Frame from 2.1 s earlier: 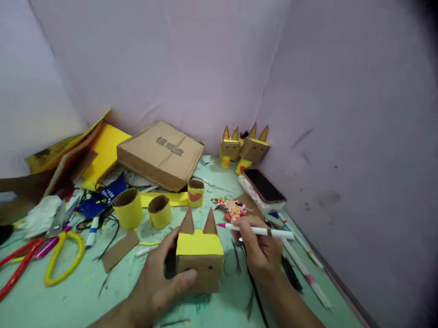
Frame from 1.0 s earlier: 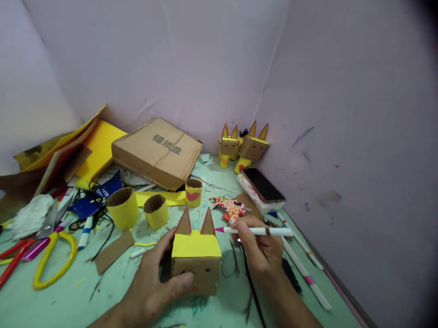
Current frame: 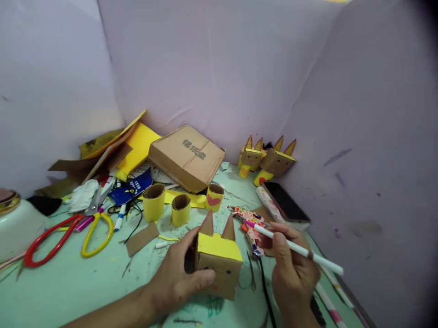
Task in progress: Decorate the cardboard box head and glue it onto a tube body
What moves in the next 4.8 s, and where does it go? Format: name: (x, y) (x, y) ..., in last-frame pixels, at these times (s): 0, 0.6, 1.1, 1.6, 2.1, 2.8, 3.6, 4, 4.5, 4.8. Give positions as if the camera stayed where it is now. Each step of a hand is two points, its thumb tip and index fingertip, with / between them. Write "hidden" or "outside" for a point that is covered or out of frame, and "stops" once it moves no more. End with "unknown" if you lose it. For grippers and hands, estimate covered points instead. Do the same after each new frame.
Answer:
white marker with pink tip: (292, 245) (264, 228) (263, 236) (290, 240) (280, 237) (281, 237) (284, 238) (281, 239) (271, 238) (263, 240)
right hand: (276, 233)/(269, 229) (248, 221)/(242, 225) (248, 230)/(242, 227) (273, 228)/(266, 231) (264, 227)/(258, 236) (264, 225)/(257, 234) (266, 227)/(259, 235) (264, 227)/(257, 236) (256, 231)/(251, 239) (250, 233)/(246, 242)

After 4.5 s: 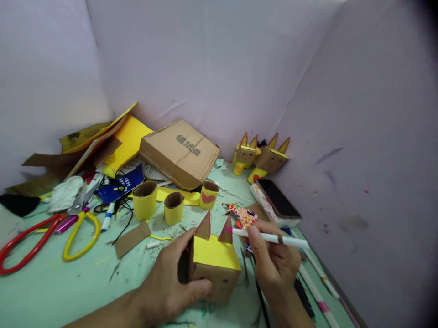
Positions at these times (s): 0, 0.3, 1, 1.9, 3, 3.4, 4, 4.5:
white marker with pink tip: (267, 237) (259, 239) (268, 234) (254, 237) (251, 244) (250, 244) (254, 245) (274, 241)
right hand: (252, 229)/(247, 238) (246, 231)/(241, 241) (253, 227)/(248, 236) (239, 231)/(235, 232) (238, 238)/(234, 246) (236, 240)/(233, 248) (238, 240)/(233, 245) (258, 231)/(251, 231)

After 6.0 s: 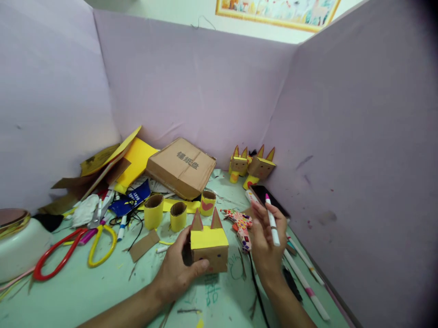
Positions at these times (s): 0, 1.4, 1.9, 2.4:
white marker with pink tip: (272, 220) (263, 223) (261, 232) (258, 244)
small white marker cap: (162, 250) hidden hidden (204, 244)
right hand: (254, 216)/(264, 206) (254, 226)/(256, 223) unknown

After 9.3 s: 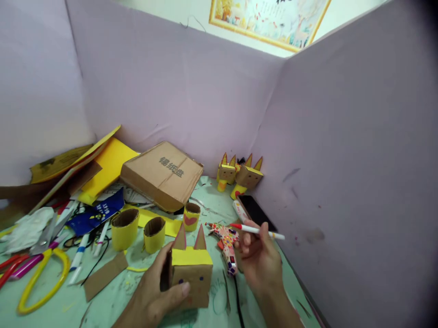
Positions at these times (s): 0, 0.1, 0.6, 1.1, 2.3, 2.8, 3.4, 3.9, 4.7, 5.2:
cardboard box head with yellow top and ears: (191, 273) (194, 274) (194, 279) (194, 283) (198, 282) stops
white marker with red tip and orange band: (258, 231) (254, 237) (252, 243) (228, 256) (224, 253) (222, 254) (217, 260) (219, 258) (217, 261) (231, 255)
left hand: (188, 276)/(181, 240) (189, 279)/(181, 240) (192, 291)/(189, 242) (196, 303)/(195, 250) (198, 301)/(196, 252) (198, 301)/(196, 249) (196, 304)/(195, 252) (197, 304)/(195, 252) (196, 305)/(196, 253) (199, 302)/(196, 250)
right hand: (265, 221)/(246, 224) (258, 224)/(242, 229) (242, 231)/(235, 230) (215, 247)/(207, 251) (211, 246)/(204, 246) (210, 249)/(204, 253) (204, 253)/(202, 268) (207, 252)/(201, 262) (205, 254)/(201, 266) (219, 247)/(211, 254)

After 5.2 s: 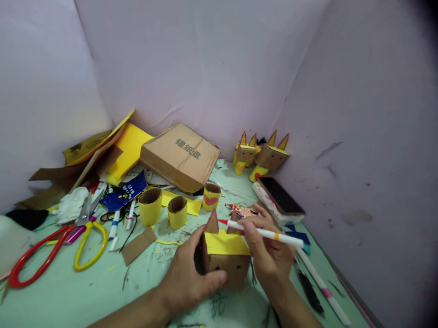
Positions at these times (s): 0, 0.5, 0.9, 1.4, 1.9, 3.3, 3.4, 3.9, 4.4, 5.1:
white marker with red tip and orange band: (261, 232) (258, 228) (263, 230) (260, 232) (302, 235) (280, 238) (279, 238) (270, 245) (280, 240) (282, 238)
right hand: (246, 224)/(238, 231) (244, 222)/(238, 227) (247, 223)/(241, 233) (245, 226)/(238, 237) (285, 223)/(274, 231) (263, 227)/(255, 234) (261, 228)/(254, 234) (256, 237)/(251, 249) (262, 229)/(255, 233) (265, 228)/(259, 229)

